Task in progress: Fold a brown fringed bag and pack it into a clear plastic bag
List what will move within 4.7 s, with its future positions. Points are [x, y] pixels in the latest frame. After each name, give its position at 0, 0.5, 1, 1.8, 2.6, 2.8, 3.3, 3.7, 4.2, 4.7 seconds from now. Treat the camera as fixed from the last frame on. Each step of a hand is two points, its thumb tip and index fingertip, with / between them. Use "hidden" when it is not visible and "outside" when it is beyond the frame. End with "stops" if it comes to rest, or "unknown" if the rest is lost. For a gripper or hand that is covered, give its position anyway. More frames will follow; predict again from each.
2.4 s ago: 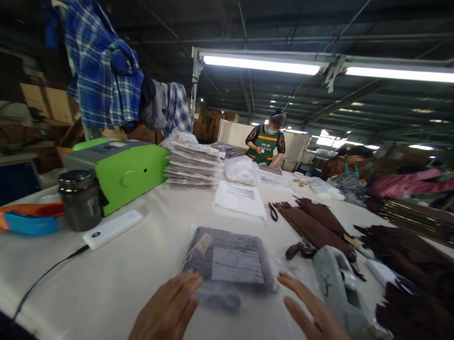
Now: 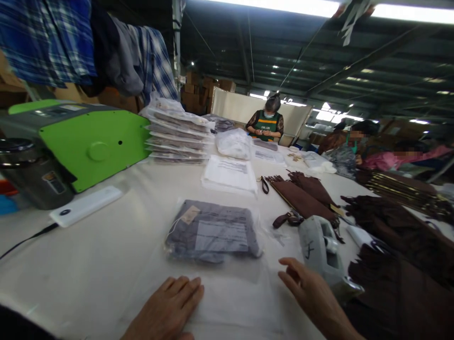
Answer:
dark bag packed in clear plastic: [214, 233] [217, 232] [217, 234] [212, 252] [206, 249] [199, 240] [199, 243] [200, 245] [200, 248] [200, 249]
left hand: [189, 333]/[205, 289] [213, 310]/[219, 284] [225, 288]/[227, 281] [151, 244]/[152, 254] [221, 305]/[231, 273] [217, 295]/[225, 271] unknown
right hand: [280, 276]/[275, 267] [276, 298]/[263, 289] [269, 306]/[258, 289] [259, 262]/[260, 274] [280, 276]/[282, 281] [340, 278]/[336, 282] [342, 250]/[347, 264] [355, 297]/[356, 309] [252, 273]/[251, 274] [225, 257]/[220, 245]

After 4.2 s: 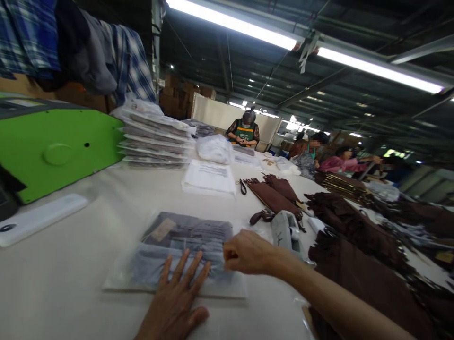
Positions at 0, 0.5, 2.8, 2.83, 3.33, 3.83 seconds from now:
left hand: [199, 299]/[210, 266] [198, 299]/[210, 266] [126, 257]/[123, 264] stops
right hand: [231, 264]/[230, 265] [206, 256]/[201, 245] [237, 265]/[241, 266] [237, 265]/[241, 266] [150, 266]/[144, 256] [157, 249]/[162, 206]

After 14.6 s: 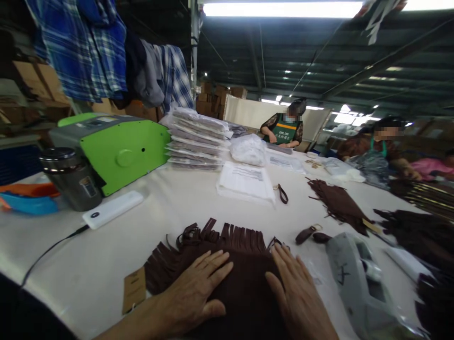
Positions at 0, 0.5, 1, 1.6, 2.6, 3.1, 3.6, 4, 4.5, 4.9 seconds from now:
brown fringed bag: [238, 283] [216, 275] [224, 282] [228, 293] hidden hidden [232, 269] [232, 280] [230, 272] [223, 264]
left hand: [224, 315]/[234, 266] [168, 230]/[173, 220] [158, 328]/[184, 298] outside unknown
right hand: [269, 276]/[270, 249] [224, 307]/[221, 262] outside/[212, 290] [176, 330]/[170, 310] unknown

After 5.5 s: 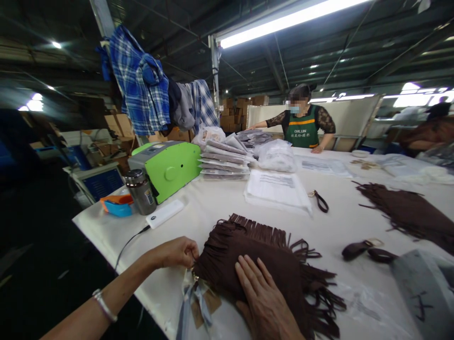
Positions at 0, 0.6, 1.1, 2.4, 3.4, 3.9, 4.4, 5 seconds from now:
left hand: [188, 267]/[197, 264] [195, 261]/[194, 261] [213, 267]/[212, 265] [237, 283]/[235, 245] [233, 252]/[231, 231] [205, 228]/[210, 222] [207, 261]/[211, 260] [207, 264]/[207, 264]
right hand: [247, 293]/[236, 266] [246, 294]/[237, 267] [248, 295]/[236, 266] [227, 228]/[222, 222] [256, 258]/[253, 246] [237, 291]/[231, 268] [221, 276]/[221, 277] [228, 261]/[224, 263]

